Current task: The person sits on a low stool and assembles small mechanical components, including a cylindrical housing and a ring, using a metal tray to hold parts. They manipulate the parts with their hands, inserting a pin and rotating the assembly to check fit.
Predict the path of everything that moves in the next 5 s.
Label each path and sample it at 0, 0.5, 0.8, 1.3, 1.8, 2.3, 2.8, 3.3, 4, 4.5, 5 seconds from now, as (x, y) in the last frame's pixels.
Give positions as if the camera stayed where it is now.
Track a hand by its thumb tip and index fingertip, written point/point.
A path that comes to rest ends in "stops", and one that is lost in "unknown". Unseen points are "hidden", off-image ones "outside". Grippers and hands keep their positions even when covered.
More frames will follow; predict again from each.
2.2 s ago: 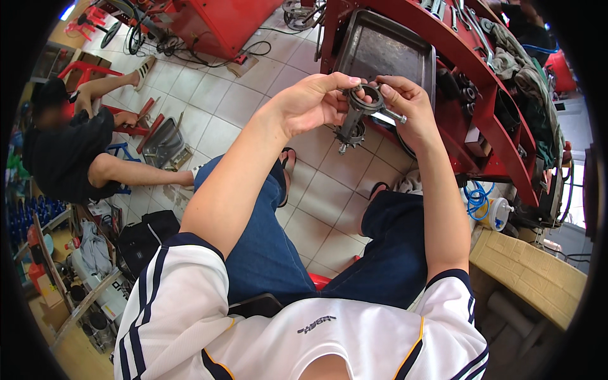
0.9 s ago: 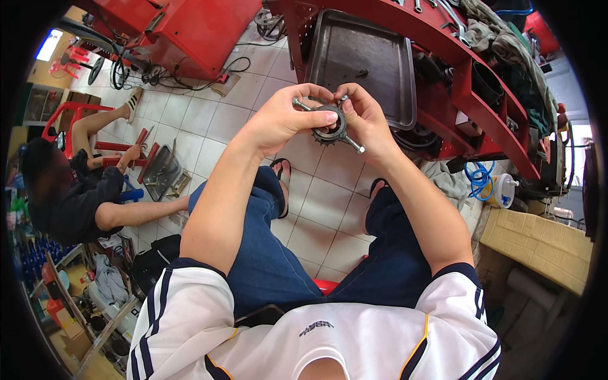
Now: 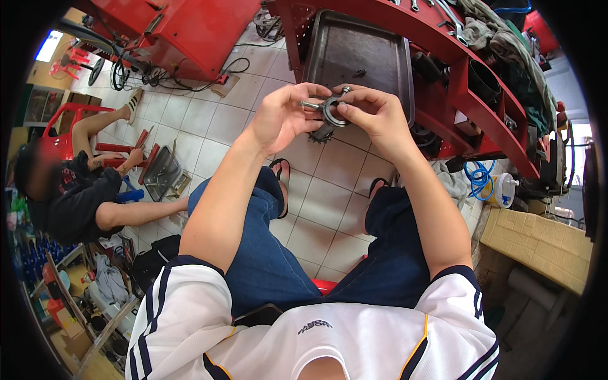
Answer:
cylindrical metal housing with ring and bolts: (332, 115) (335, 120) (344, 114) (348, 116) (340, 117) (343, 123) (340, 119) (335, 115) (340, 129) (345, 135) (340, 123)
left hand: (321, 99)/(328, 91) (331, 119)/(336, 96) (316, 114)/(315, 96) (355, 123)/(341, 111) (346, 125)/(338, 115) (345, 130)/(340, 120) (341, 124)/(338, 117) (339, 125)/(335, 117) (344, 144)/(342, 131) (341, 155)/(345, 140) (340, 133)/(337, 119)
right hand: (341, 109)/(338, 104) (348, 114)/(343, 106) (356, 107)/(353, 99) (361, 109)/(359, 101) (352, 121)/(349, 112) (355, 124)/(355, 116) (353, 120)/(351, 113) (353, 116)/(351, 105) (356, 130)/(343, 124) (355, 137)/(348, 132) (354, 127)/(352, 122)

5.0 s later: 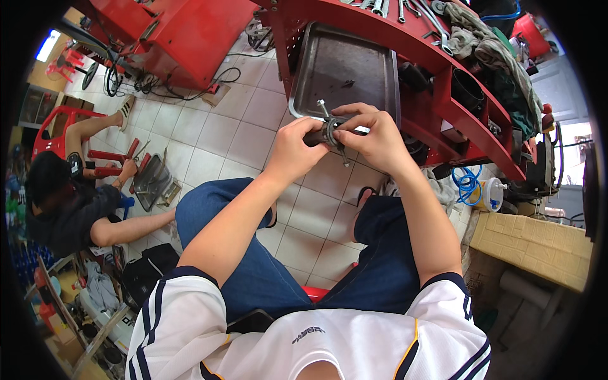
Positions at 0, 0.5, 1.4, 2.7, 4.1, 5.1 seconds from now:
cylindrical metal housing with ring and bolts: (328, 133) (326, 133) (320, 123) (323, 125) (328, 129) (299, 100)
left hand: (327, 143)/(325, 129) (326, 144)/(322, 132) (326, 127)/(319, 119) (331, 130)/(321, 124) (335, 135)/(322, 128) (300, 99)/(294, 101)
right hand: (341, 137)/(339, 132) (342, 135)/(342, 130) (354, 116)/(347, 103) (351, 109)/(339, 119) (350, 113)/(342, 125) (358, 73)/(359, 72)

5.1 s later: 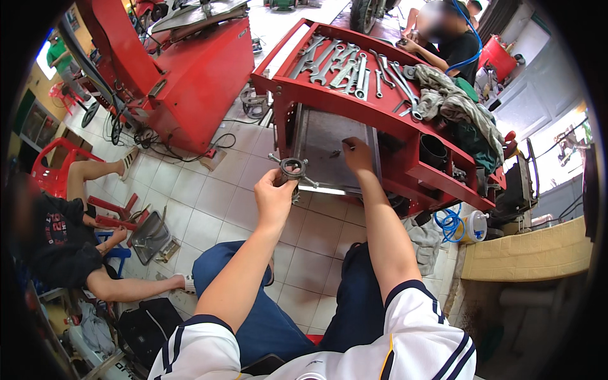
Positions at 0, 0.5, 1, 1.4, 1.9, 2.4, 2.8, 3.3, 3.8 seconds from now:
cylindrical metal housing with ring and bolts: (292, 173) (276, 168) (275, 162) (286, 163) (316, 195) (327, 194) (331, 204) (329, 197) (333, 195)
small dark metal piece: (334, 154) (328, 152) (336, 161) (347, 211) (338, 207) hidden hidden hidden hidden
left hand: (293, 172)/(288, 174) (282, 176)/(279, 171) (277, 166)/(283, 166) (286, 169)/(293, 174) (300, 182)/(315, 183) (323, 198)/(328, 189) (331, 206)/(335, 196) (327, 205)/(334, 194) (325, 206)/(333, 188)
right hand: (337, 142)/(338, 140) (330, 155)/(331, 152) (333, 159)/(336, 157) (339, 196)/(336, 192) (338, 191)/(328, 187) (342, 193)/(340, 188) (352, 200)/(348, 194) (347, 198)/(344, 193) (349, 193)/(346, 187)

